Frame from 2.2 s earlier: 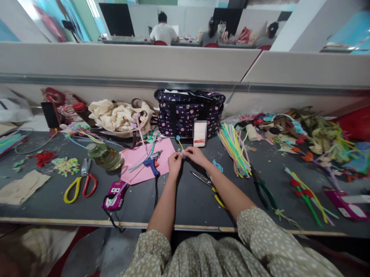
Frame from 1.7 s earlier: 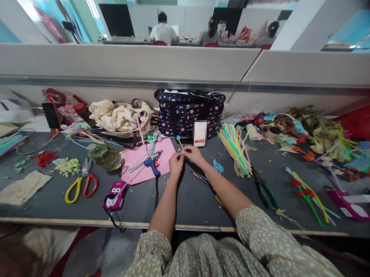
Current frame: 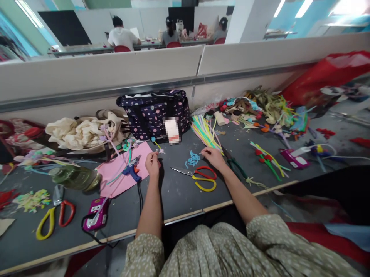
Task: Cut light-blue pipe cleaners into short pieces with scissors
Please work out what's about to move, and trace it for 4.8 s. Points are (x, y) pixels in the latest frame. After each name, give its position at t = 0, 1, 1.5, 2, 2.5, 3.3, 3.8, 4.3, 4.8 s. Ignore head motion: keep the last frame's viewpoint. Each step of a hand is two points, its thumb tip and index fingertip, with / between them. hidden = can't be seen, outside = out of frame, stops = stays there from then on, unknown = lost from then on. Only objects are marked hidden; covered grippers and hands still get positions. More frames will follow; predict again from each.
pale pink pipe cleaner: hidden hidden hidden hidden hidden (216, 131) (224, 107) (210, 119) (209, 113)
left hand: (155, 154)/(158, 155) (184, 165)/(186, 164) (188, 159)/(195, 155) (176, 162)/(176, 159) (170, 166)/(171, 162) (171, 166)/(173, 163) (171, 166)/(172, 163) (171, 166)/(172, 163) (173, 165)/(175, 162)
right hand: (202, 153)/(201, 155) (225, 147)/(220, 146) (234, 146)/(228, 146) (224, 146)/(222, 147) (226, 145)/(222, 146) (215, 130)/(216, 130) (224, 118)/(222, 119) (211, 125)/(211, 127) (206, 127)/(206, 128)

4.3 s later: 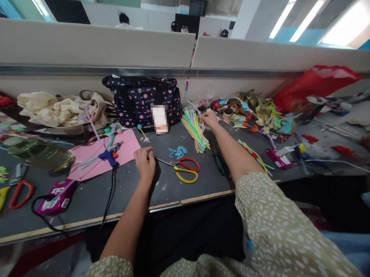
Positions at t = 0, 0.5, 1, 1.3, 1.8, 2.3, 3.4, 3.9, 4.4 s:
pale pink pipe cleaner: (199, 112) (199, 106) (199, 99) (198, 94) (200, 89) (176, 130) (182, 141) (180, 141) (203, 112)
left hand: (151, 152)/(153, 150) (154, 152)/(156, 149) (153, 151)/(157, 149) (153, 151)/(156, 149) (153, 151)/(155, 149) (161, 153)/(163, 153) (154, 151)/(155, 152) (145, 148)/(146, 151) (146, 149)/(145, 150)
right hand: (200, 119)/(200, 121) (196, 120)/(195, 122) (193, 117)/(194, 119) (198, 104)/(197, 107) (198, 90)/(197, 96) (172, 131)/(176, 132) (209, 126)/(210, 128) (211, 128)/(213, 128) (223, 129)/(225, 129)

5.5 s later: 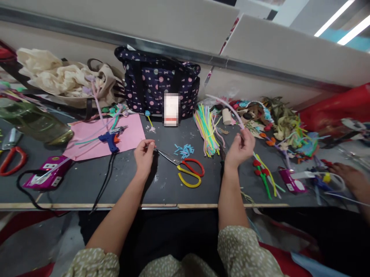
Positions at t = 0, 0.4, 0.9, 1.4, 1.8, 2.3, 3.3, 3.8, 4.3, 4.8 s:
light-blue pipe cleaner: hidden hidden hidden hidden hidden hidden (205, 105) (151, 147) (158, 148) (161, 141)
pale pink pipe cleaner: (230, 106) (214, 129) (214, 130) hidden hidden hidden (216, 132) stops
left hand: (154, 143)/(154, 142) (155, 143)/(155, 143) (158, 144)/(158, 144) (159, 146)/(160, 146) (161, 148)/(163, 149) (162, 148)/(164, 149) (163, 146)/(162, 145) (159, 145)/(160, 140) (161, 146)/(164, 146) (148, 139)/(151, 141)
right hand: (239, 135)/(240, 130) (218, 140)/(213, 138) (218, 126)/(215, 124) (208, 112)/(207, 112) (207, 110)/(207, 108) (211, 100)/(213, 101) (231, 59)/(232, 67) (188, 135)/(189, 139) (179, 140)/(179, 142) (192, 135)/(192, 138)

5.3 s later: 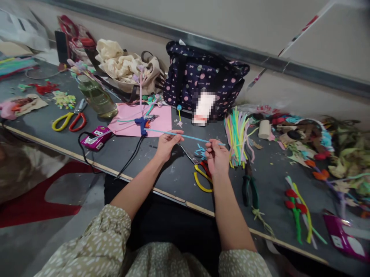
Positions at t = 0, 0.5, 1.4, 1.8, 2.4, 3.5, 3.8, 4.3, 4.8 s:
scissors with red and yellow handles: (197, 168) (197, 168) (197, 167) (198, 167) (216, 175) (216, 174) (212, 170) (210, 168) (207, 167)
light-blue pipe cleaner: (185, 136) (170, 133) (169, 132) (171, 132) (170, 132) (168, 146) stops
left hand: (181, 135)/(181, 133) (175, 132)/(176, 131) (173, 129)/(174, 131) (174, 129)/(175, 131) (175, 129)/(174, 131) (170, 141)/(172, 144) stops
right hand: (214, 140)/(211, 142) (202, 147)/(200, 143) (196, 162)/(195, 164) (203, 175)/(201, 166) (218, 182)/(221, 177) (211, 175)/(208, 180) (208, 170)/(206, 174) (206, 168)/(206, 175) (203, 167)/(202, 170)

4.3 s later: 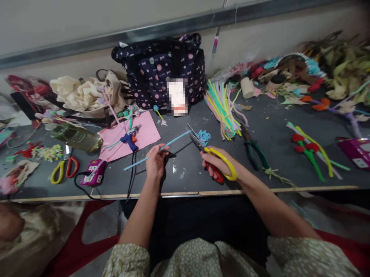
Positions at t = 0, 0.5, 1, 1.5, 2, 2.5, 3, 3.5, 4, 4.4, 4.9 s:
scissors with red and yellow handles: (208, 152) (205, 153) (205, 153) (204, 154) (208, 156) (207, 157) (216, 156) (210, 159) (208, 158) stops
right hand: (201, 155)/(205, 161) (198, 155)/(200, 158) (198, 156)/(199, 157) (199, 158)/(201, 161) (202, 157)/(203, 163) (199, 160)/(202, 165) (212, 170)/(208, 163) (204, 168)/(201, 162) (203, 166)/(200, 161) stops

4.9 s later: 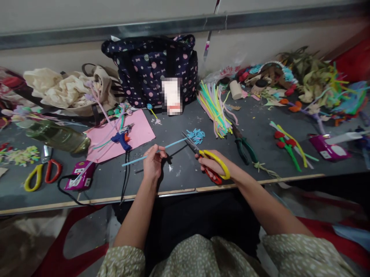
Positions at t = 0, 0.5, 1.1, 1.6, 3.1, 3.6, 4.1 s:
scissors with red and yellow handles: (202, 155) (202, 153) (200, 154) (210, 153) (207, 156) stops
left hand: (158, 145)/(163, 149) (158, 145)/(163, 150) (155, 143)/(160, 149) (147, 141)/(155, 148) (159, 144)/(165, 148) (162, 144)/(168, 149) (163, 144)/(169, 149)
right hand: (198, 161)/(196, 158) (198, 160)/(195, 158) (196, 161)/(195, 160) (206, 163)/(202, 155) (204, 166)/(200, 161) stops

